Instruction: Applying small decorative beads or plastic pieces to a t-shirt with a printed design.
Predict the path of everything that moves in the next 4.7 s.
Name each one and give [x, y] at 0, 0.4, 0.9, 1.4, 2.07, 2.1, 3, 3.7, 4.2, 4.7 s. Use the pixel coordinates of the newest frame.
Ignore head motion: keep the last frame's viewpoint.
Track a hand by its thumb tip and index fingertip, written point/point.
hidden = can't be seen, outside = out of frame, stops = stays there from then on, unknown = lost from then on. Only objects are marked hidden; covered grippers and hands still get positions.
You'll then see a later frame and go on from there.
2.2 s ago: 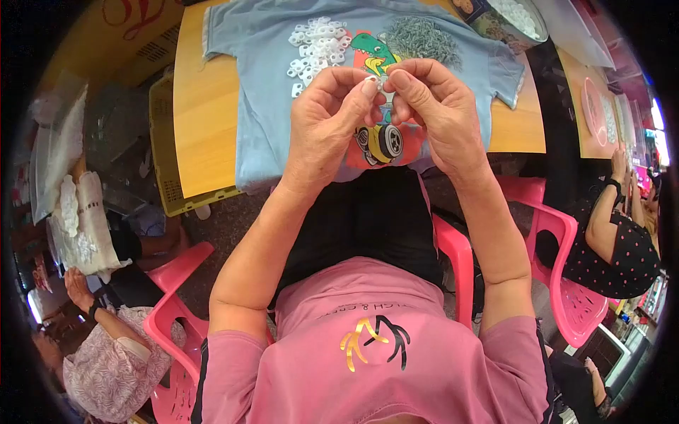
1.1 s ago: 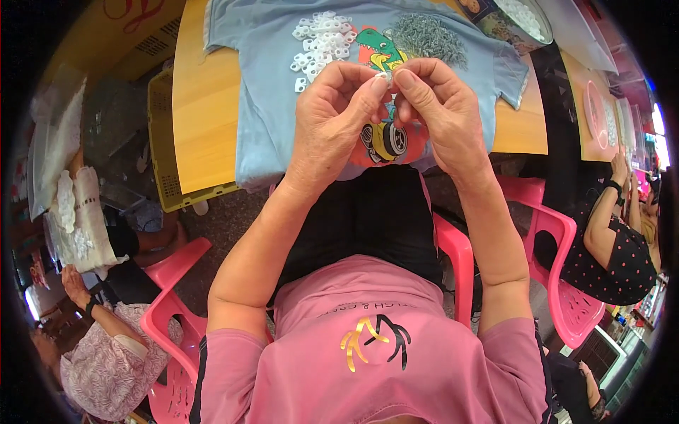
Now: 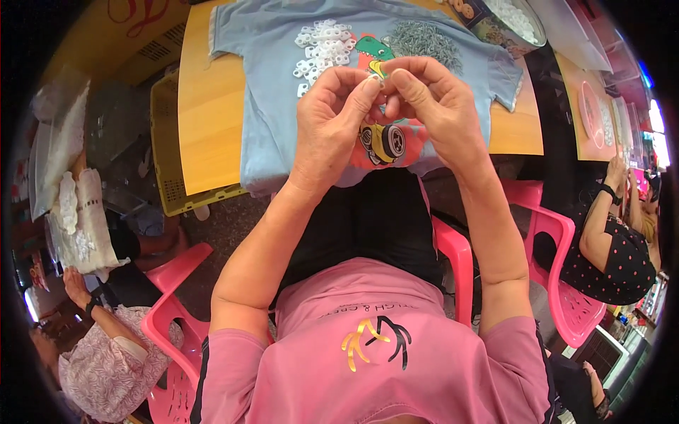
small white plastic base piece: [375, 78] [378, 82] [369, 92] [366, 82] [283, 81] [284, 82] [314, 99] [321, 75] [369, 90] [372, 89]
white oval plastic cap: hidden hidden hidden hidden hidden hidden hidden [358, 45] [388, 81] [381, 84]
left hand: [373, 82]/[375, 84] [379, 86]/[380, 88] [371, 99]/[370, 100] [362, 88]/[362, 84] [273, 87]/[279, 85] [278, 89]/[282, 88] [308, 105]/[311, 101] [314, 83]/[319, 82] [368, 95]/[370, 94] [370, 91]/[374, 97]
right hand: [395, 74]/[386, 72] [397, 87]/[402, 78] [383, 98]/[390, 97] [379, 92]/[384, 92] [361, 69]/[358, 60] [359, 68]/[354, 59] outside [374, 42]/[350, 37] [402, 81]/[381, 67] [393, 92]/[386, 75]

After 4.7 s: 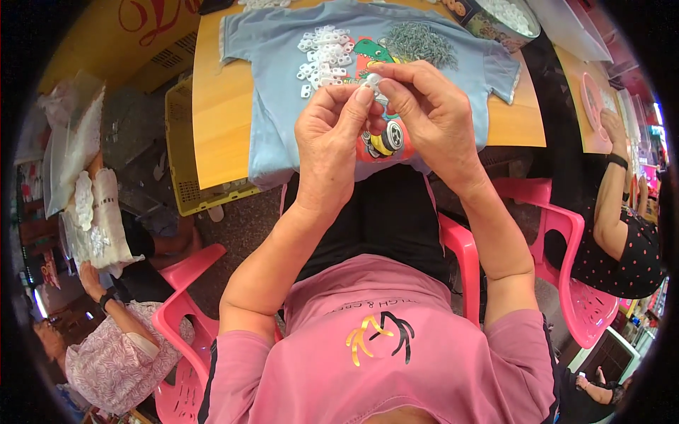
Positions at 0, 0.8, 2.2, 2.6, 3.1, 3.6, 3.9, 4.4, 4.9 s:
small white plastic base piece: [366, 87] [363, 108] hidden hidden hidden hidden hidden hidden hidden
white oval plastic cap: [375, 82] [369, 102] hidden hidden hidden hidden hidden hidden hidden
small white plastic base piece: hidden hidden hidden hidden [333, 88] [365, 85] [374, 86] [376, 100] [393, 112]
left hand: [364, 89]/[369, 94] [358, 105]/[384, 85] [185, 117]/[176, 101] [316, 92]/[319, 75] [310, 96]/[313, 80] [349, 97]/[351, 86] [369, 101]/[366, 88] [372, 109]/[368, 99] [386, 118]/[383, 109]
right hand: [386, 89]/[379, 73] [388, 99]/[383, 51] [413, 84]/[414, 79] [346, 98]/[353, 87] [349, 98]/[353, 92] [378, 80]/[367, 63] [384, 88]/[375, 74] [387, 106]/[372, 94] [428, 114]/[426, 103]

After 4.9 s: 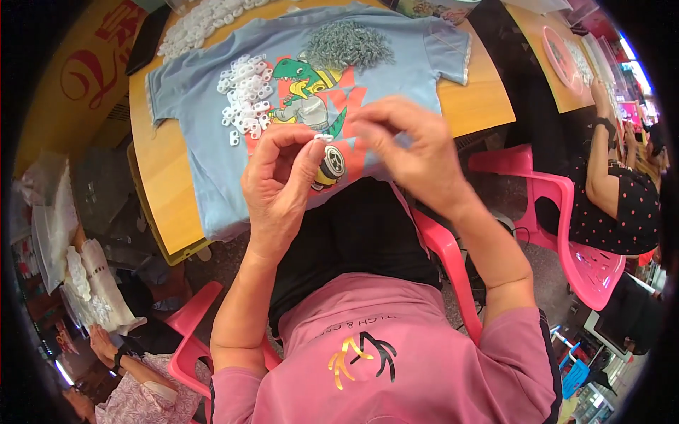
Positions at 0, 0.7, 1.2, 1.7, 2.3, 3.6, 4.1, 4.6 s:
small white plastic base piece: [324, 138] [316, 136] [319, 138] [321, 139] [314, 136] [308, 133] stops
left hand: [317, 146]/[313, 136] [309, 146]/[307, 136] [315, 148]/[310, 139] [316, 148]/[313, 138] [311, 145]/[309, 135] [300, 139]/[301, 128] stops
right hand: [364, 127]/[361, 115] [400, 86]/[397, 77] [377, 72]/[367, 68] [394, 81]/[397, 74] [405, 84]/[400, 75] [377, 90]/[358, 76] [390, 83]/[380, 70] [395, 78]/[382, 71]

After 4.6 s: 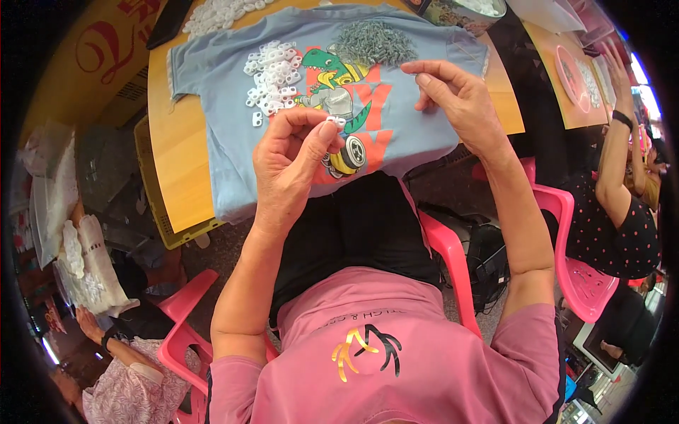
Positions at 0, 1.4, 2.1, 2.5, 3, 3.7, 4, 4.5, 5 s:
small white plastic base piece: [336, 121] hidden hidden [305, 110] [318, 105] [340, 99] [350, 104] stops
tiny metal spring: hidden [407, 87] [406, 95] hidden hidden hidden [366, 94] [363, 95] [359, 97]
left hand: [328, 126]/[328, 117] [359, 103]/[354, 96] [387, 83]/[378, 86] [301, 94]/[296, 88] [305, 118]/[303, 110] [336, 99]/[333, 96] [345, 103]/[344, 99] [349, 106]/[347, 103] [350, 108]/[348, 108]
right hand: [419, 79]/[407, 71] [420, 88]/[402, 67] [417, 96]/[407, 65] [434, 88]/[421, 81] [422, 96]/[405, 89] [382, 91]/[364, 79] [378, 90]/[363, 86] [372, 86]/[363, 98] [364, 91]/[360, 94]

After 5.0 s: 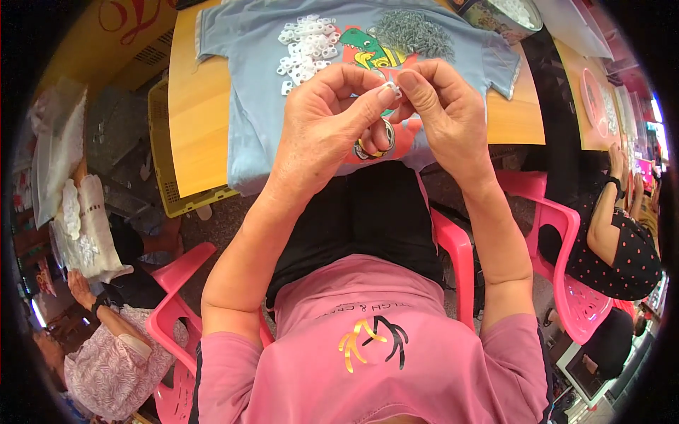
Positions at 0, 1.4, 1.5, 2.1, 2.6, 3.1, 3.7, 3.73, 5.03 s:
small white plastic base piece: [393, 90] [385, 86] [385, 86] [381, 85] [389, 92] [391, 100] [369, 107] [365, 107] [345, 80]
tiny metal spring: [397, 82] hidden hidden [389, 84] [394, 92] [399, 101] hidden hidden hidden
left hand: [390, 89]/[385, 91] [386, 90]/[381, 87] [386, 90]/[381, 88] [380, 85]/[377, 84] [383, 91]/[386, 99] [391, 100]/[387, 107] [368, 113]/[364, 115] [364, 114]/[360, 115] [346, 89]/[347, 83]
right hand: [404, 76]/[397, 79] [390, 77]/[397, 83] [395, 77]/[397, 81] [400, 82]/[391, 80] [406, 88]/[409, 85] [410, 101]/[411, 95] [386, 113]/[389, 106] [384, 112]/[388, 105] outside

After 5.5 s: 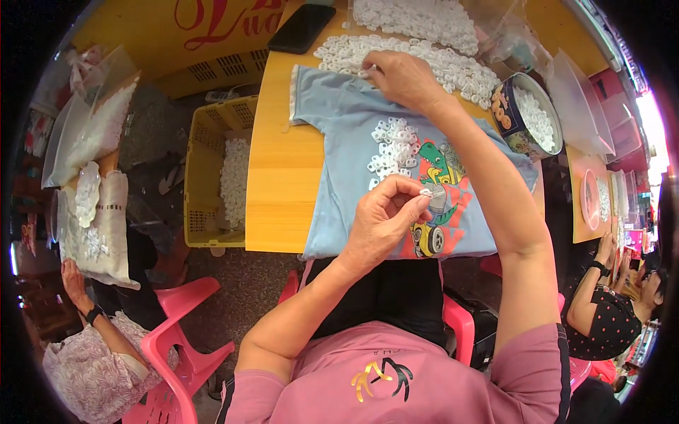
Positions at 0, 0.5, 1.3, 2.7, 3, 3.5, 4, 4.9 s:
small white plastic base piece: [426, 193] [424, 193] [417, 183] [421, 189] [420, 186] [419, 185] [436, 184] [436, 231]
white oval plastic cap: hidden hidden [426, 151] [435, 180] [433, 180] [425, 178] [440, 178] [438, 227]
left hand: [424, 200]/[424, 194] [423, 201]/[423, 194] [416, 190]/[414, 186] [420, 192]/[416, 186] [419, 191]/[416, 187] [419, 190]/[416, 191] [438, 195]/[432, 189] [445, 241]/[459, 228]
right hand: [373, 72]/[369, 66] [368, 76]/[367, 69] [438, 155]/[424, 141] [444, 188]/[435, 171] [441, 189]/[435, 171] [430, 188]/[429, 171] [452, 182]/[441, 167] [457, 237]/[456, 180]

